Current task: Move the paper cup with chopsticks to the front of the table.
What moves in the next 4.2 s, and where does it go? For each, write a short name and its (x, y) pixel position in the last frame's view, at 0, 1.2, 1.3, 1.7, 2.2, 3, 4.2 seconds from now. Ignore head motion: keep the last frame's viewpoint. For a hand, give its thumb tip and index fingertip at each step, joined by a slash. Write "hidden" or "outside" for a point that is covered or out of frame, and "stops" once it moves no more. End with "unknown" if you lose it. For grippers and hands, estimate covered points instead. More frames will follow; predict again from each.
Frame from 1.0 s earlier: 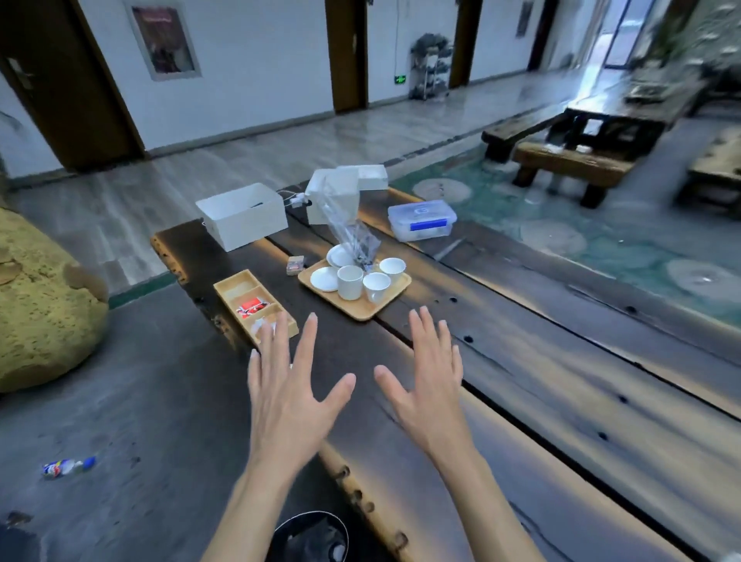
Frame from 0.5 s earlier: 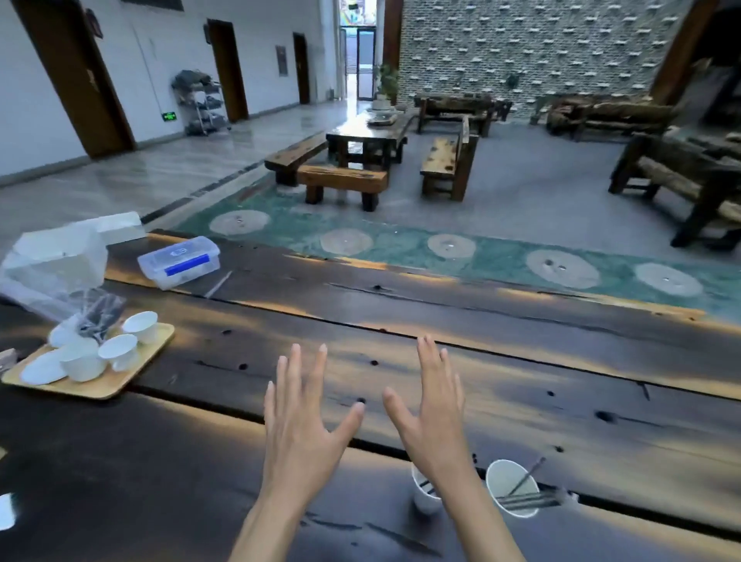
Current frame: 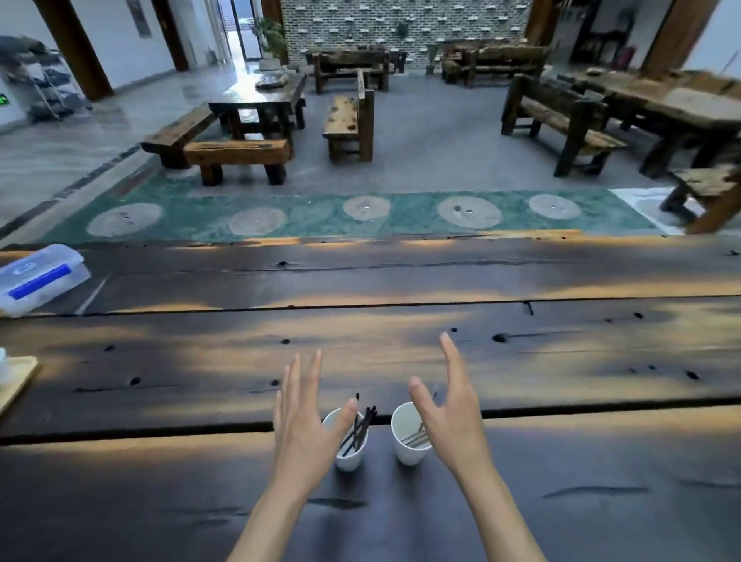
white paper cup with black sticks: (347, 440) (344, 439) (343, 438) (342, 403) (335, 323) (339, 296) (341, 247)
white paper cup with wrapped straws: (411, 435) (414, 425) (413, 424) (408, 382) (400, 306) (388, 285) (381, 248)
left hand: (355, 401)/(317, 349) (364, 460)/(339, 419) (365, 456)/(342, 419) (362, 416)/(340, 389) (354, 329)/(332, 312) (355, 300)/(334, 286) (345, 215)/(319, 171)
right hand: (411, 378)/(440, 334) (399, 455)/(420, 413) (397, 453)/(415, 416) (393, 405)/(406, 380) (386, 326)/(399, 314) (375, 298)/(393, 291) (388, 198)/(414, 170)

